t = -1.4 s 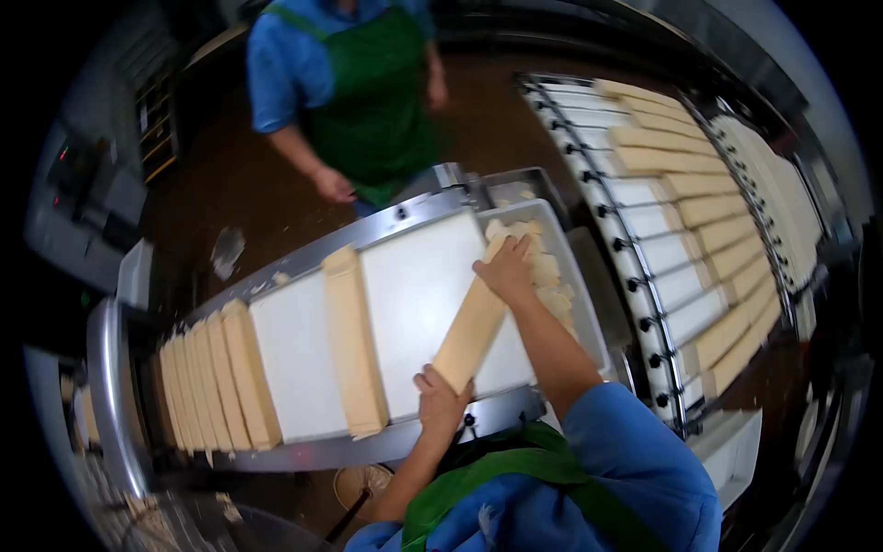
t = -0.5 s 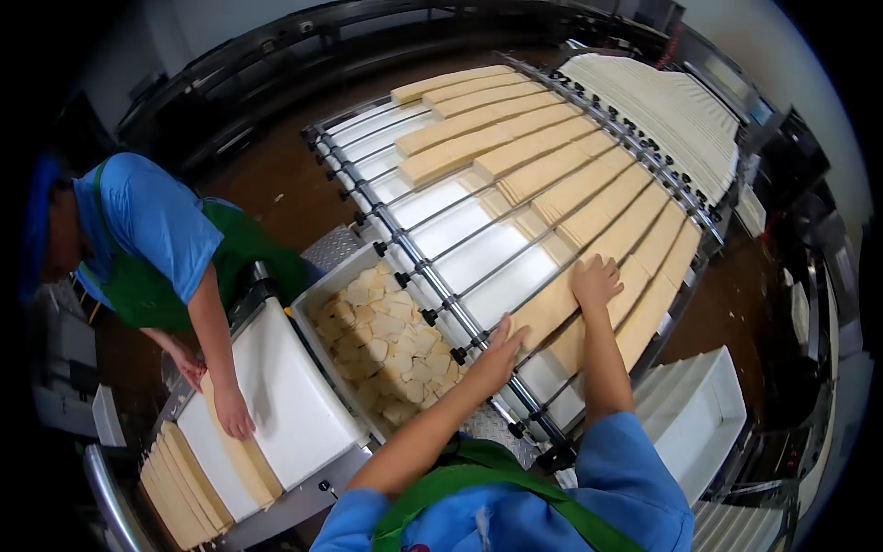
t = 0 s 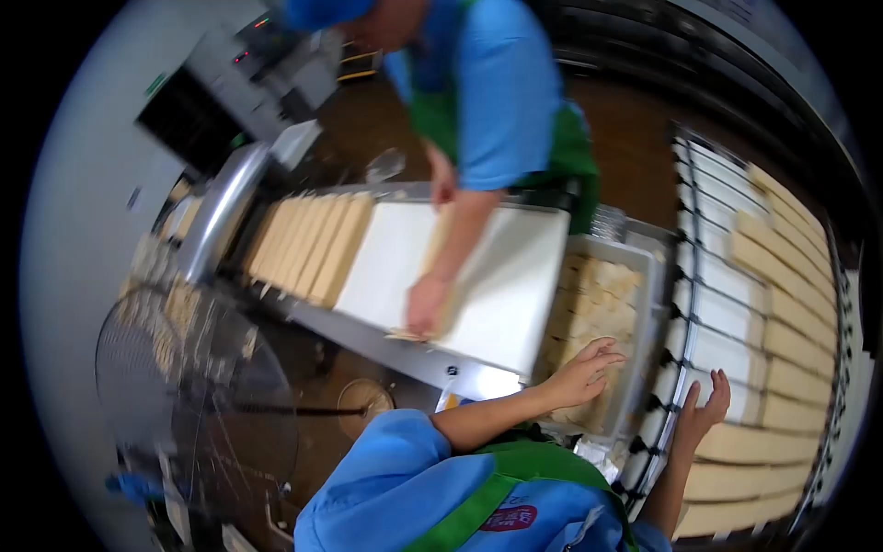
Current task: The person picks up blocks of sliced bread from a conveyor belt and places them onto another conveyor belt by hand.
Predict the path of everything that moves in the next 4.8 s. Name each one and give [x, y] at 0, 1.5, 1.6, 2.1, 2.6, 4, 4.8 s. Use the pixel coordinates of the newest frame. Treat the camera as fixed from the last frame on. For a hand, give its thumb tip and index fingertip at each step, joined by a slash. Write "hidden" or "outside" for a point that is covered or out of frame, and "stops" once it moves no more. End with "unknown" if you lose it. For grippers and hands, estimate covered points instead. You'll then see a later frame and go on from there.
block of sliced bread: [342, 250] [342, 246] [342, 247] [454, 264] [641, 362] [750, 408] [750, 408]
loose bread slice: hidden hidden hidden hidden hidden [400, 333] [438, 274]
left hand: [600, 377]/[619, 357] [344, 282]/[320, 277] [345, 283]/[320, 276] [420, 317]/[405, 291] [574, 368]/[589, 322] [644, 377]/[671, 346] [451, 259]/[439, 241]
right hand: [700, 384]/[715, 373] [345, 210]/[360, 192] [346, 213]/[362, 196] [477, 229]/[517, 219] [706, 366]/[726, 389] [683, 368]/[714, 344] [667, 348]/[682, 320]

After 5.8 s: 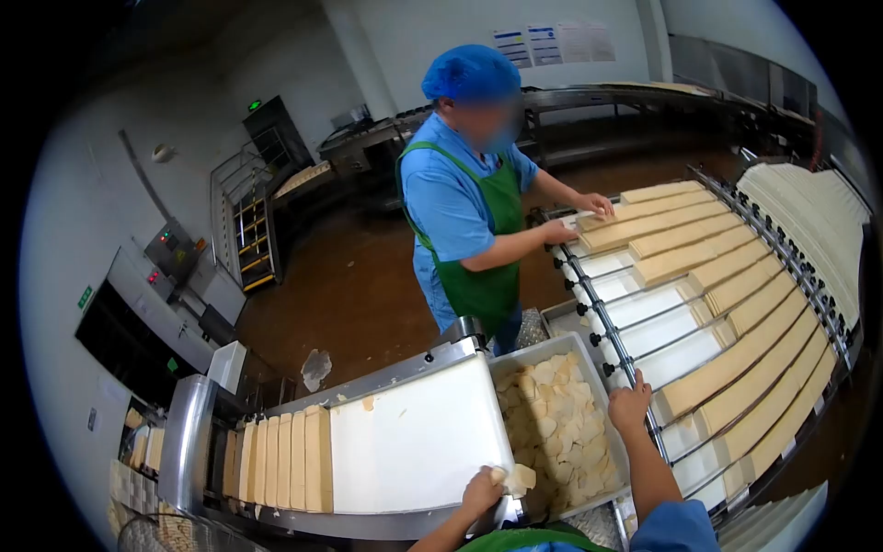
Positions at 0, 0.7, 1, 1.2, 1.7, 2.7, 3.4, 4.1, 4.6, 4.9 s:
block of sliced bread: [299, 461] [299, 461] [299, 461] [299, 461] [299, 461] [299, 461] [302, 455] [310, 450] [401, 433] [479, 412]
left hand: [503, 483]/[488, 474] [490, 463]/[471, 454] [520, 497]/[499, 478] [513, 492]/[512, 486] [521, 515]/[523, 496] [440, 495]/[444, 489] [330, 497]/[306, 494] [342, 490]/[314, 490] [407, 487]/[382, 468] [449, 462]/[427, 438]
right hand: [616, 397]/[615, 399] [614, 395]/[615, 396] [615, 393]/[616, 394] [614, 394]/[616, 395] [617, 393]/[617, 394] [617, 394]/[620, 393] [411, 440]/[407, 424] [308, 424]/[315, 407] [412, 399]/[436, 377] [506, 385]/[542, 373]

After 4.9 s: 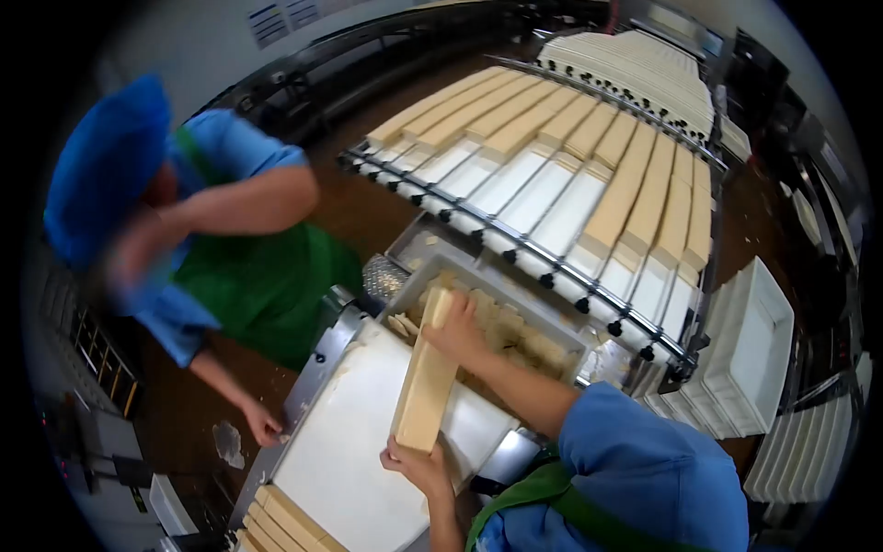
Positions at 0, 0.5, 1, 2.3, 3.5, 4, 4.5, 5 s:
block of sliced bread: [428, 373] [561, 219] [580, 192] [590, 182] stops
block of sliced bread: [299, 524] [299, 524] [299, 524] [299, 524] [311, 520] [322, 517] [403, 418] [528, 219]
left hand: [433, 443]/[392, 438] [538, 276]/[518, 242] [553, 243]/[548, 216] [486, 426]/[448, 444] [373, 541]/outside [384, 533]/[367, 548] [439, 462]/[400, 469] [500, 293]/[462, 272]
right hand: [428, 329]/[455, 294] [572, 190]/[584, 194] [587, 164]/[595, 166] [530, 303]/[521, 280] [315, 480]/[299, 455] [289, 488]/[280, 461] [392, 368]/[406, 329] [529, 183]/[551, 173]

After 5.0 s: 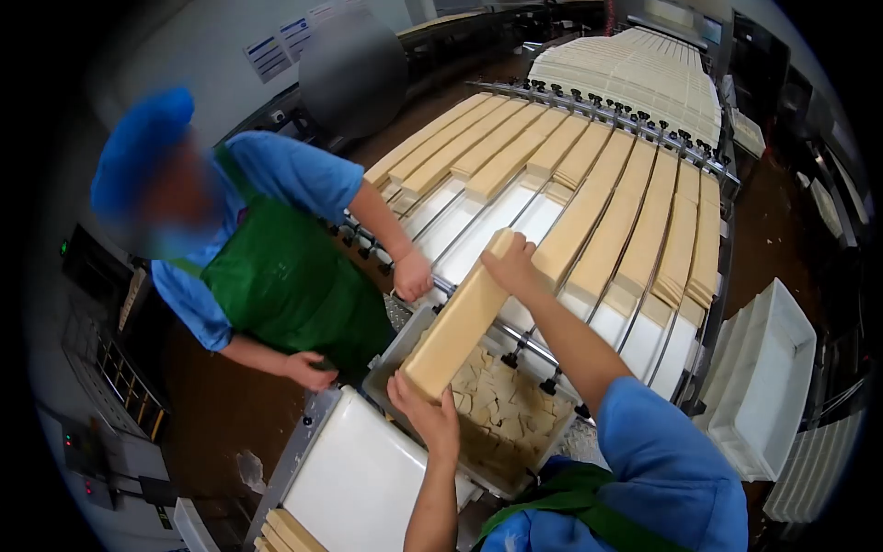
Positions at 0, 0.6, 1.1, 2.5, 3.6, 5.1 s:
block of sliced bread: [459, 320] [524, 227] [538, 210] [639, 323] stops
left hand: [442, 388]/[397, 374] [483, 299]/[466, 270] [499, 279]/[490, 254] outside [542, 530]/[535, 525] unknown
right hand: [484, 256]/[514, 237] [540, 192]/[550, 199] [536, 191]/[555, 180] [490, 359]/[502, 353] [494, 363]/[502, 360] [492, 360]/[499, 360]

